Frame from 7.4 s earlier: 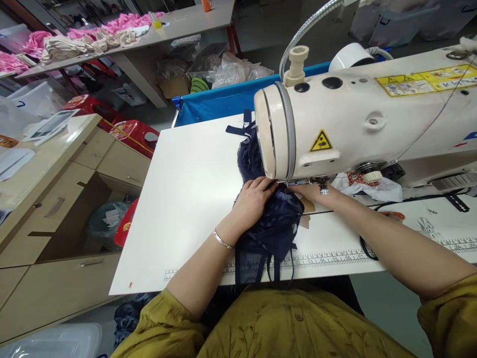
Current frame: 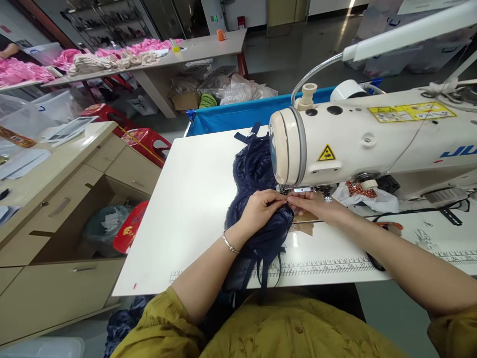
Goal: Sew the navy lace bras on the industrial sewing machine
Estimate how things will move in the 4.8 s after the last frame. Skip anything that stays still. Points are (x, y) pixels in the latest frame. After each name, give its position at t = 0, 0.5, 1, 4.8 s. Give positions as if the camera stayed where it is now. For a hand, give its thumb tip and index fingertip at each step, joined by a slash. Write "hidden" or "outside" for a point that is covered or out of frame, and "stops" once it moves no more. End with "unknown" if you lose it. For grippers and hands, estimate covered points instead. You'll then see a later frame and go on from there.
navy lace bra: (259, 204) (260, 202) (262, 203) (268, 174)
left hand: (285, 201)/(290, 201) (283, 199)/(286, 195) (273, 202)/(286, 194) (216, 207)/(206, 186)

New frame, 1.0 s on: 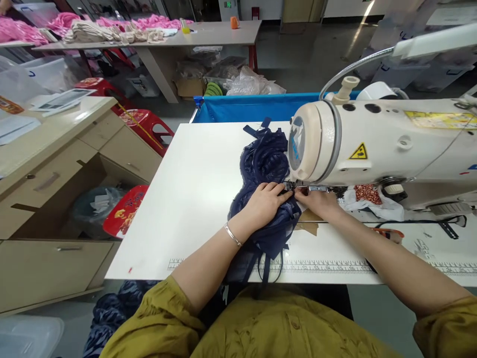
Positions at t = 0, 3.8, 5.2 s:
navy lace bra: (266, 199) (288, 167) hidden
navy lace bra: hidden (271, 229) (277, 217)
left hand: (280, 198)/(293, 192) (236, 194)/(223, 172) (271, 174)/(271, 159)
right hand: (300, 194)/(295, 195) (319, 291)/(281, 262) (302, 211)/(303, 213)

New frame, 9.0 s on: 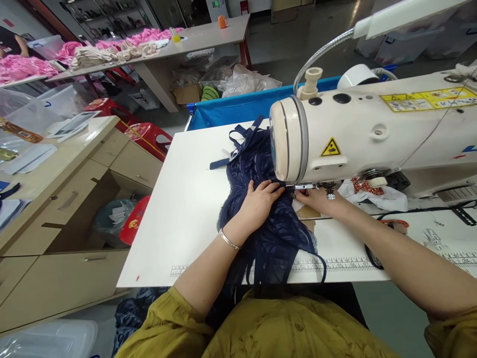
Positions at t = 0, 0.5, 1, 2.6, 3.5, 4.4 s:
left hand: (272, 196)/(284, 190) (271, 195)/(284, 190) (271, 196)/(286, 190) (276, 192)/(279, 185) (279, 188)/(274, 187) (266, 194)/(266, 183)

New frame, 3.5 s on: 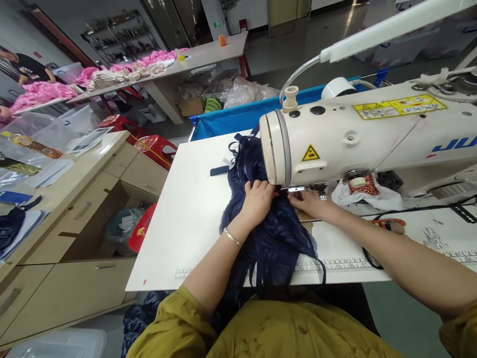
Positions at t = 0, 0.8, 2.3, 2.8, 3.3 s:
navy lace bra: (267, 214) (261, 212) (240, 205) stops
left hand: (276, 190)/(271, 190) (263, 197)/(263, 187) (265, 202)/(271, 192) (285, 207)/(288, 202) (282, 201)/(283, 201)

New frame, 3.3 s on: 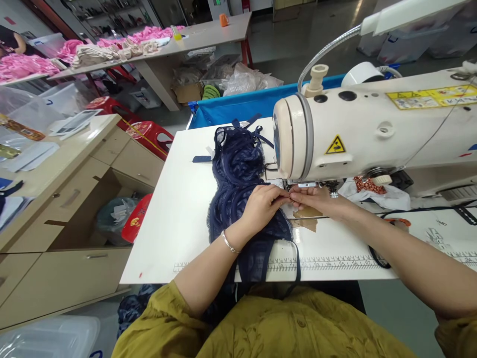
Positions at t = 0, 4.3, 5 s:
navy lace bra: (242, 199) (255, 149) hidden
navy lace bra: hidden (246, 240) (262, 208)
left hand: (288, 198)/(288, 198) (212, 219)/(197, 191) (226, 154)/(232, 130)
right hand: (288, 195)/(289, 198) (322, 281)/(264, 223) (287, 218)/(271, 199)

